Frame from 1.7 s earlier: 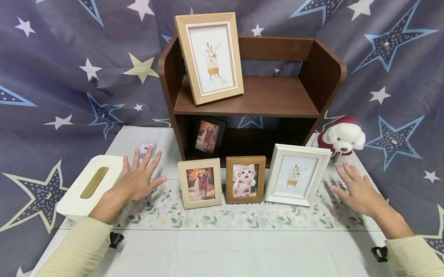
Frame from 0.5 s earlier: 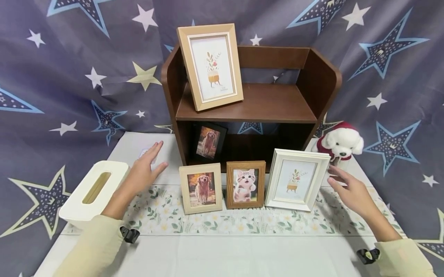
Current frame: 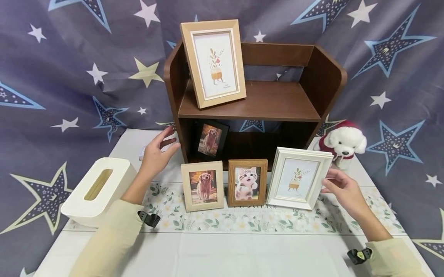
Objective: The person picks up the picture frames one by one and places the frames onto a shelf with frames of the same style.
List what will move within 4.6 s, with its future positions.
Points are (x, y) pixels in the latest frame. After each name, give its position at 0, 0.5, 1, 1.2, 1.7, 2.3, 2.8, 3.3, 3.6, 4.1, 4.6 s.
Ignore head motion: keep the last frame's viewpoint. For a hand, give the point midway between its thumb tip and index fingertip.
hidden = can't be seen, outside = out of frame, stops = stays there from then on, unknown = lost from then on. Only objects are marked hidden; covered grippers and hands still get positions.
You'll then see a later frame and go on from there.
large white frame with plant print: (298, 178) (298, 178) (298, 178) (298, 178) (301, 175) (308, 165) (313, 154) (314, 144) (313, 140) (316, 121) (319, 105)
right hand: (315, 176) (314, 177) (313, 177) (313, 176) (317, 174) (325, 164) (332, 155) (334, 146) (335, 140) (340, 123) (344, 106)

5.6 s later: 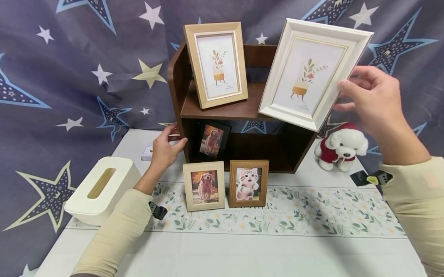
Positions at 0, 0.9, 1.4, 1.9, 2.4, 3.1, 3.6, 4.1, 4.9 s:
large white frame with plant print: (311, 75) (299, 67) (294, 66) stops
right hand: (333, 79) (315, 71) (308, 69) (304, 70) (304, 69) (307, 71) (304, 80) (304, 94) (293, 120)

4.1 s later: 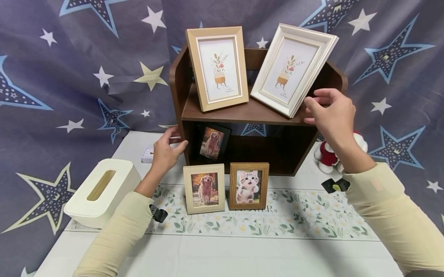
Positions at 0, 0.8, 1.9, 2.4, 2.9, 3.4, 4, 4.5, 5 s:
right hand: (304, 97) (294, 123) (276, 151) (269, 160) (263, 168) (262, 174) (260, 175) (260, 175) (262, 170)

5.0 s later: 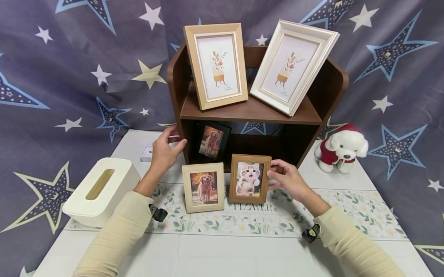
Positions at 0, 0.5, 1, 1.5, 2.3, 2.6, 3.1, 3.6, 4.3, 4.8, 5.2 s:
small brown frame with kitten photo: (249, 178) (251, 173) (251, 165) (251, 160) (248, 154) (247, 152) (244, 149) (244, 148) stops
right hand: (262, 169) (263, 165) (264, 159) (264, 154) (261, 149) (259, 148) (256, 146) (255, 144) stops

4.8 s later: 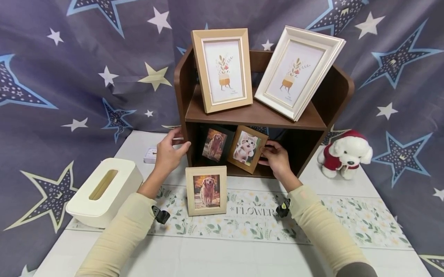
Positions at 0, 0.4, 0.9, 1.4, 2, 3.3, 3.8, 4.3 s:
right hand: (257, 146) (258, 146) (257, 146) (259, 147) (257, 155) (235, 170) (225, 172) (221, 174)

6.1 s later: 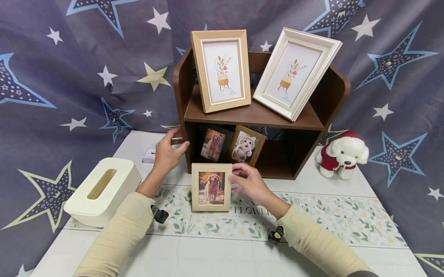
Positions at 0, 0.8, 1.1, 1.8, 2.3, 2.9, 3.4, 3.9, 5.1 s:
small beige frame with dog photo: (212, 188) (225, 178) (231, 176) (241, 171) (250, 168) (258, 168) (266, 167) (273, 165) (281, 161)
right hand: (224, 172) (239, 165) (245, 164) (256, 161) (266, 159) (274, 159) (282, 159) (290, 159) (296, 156)

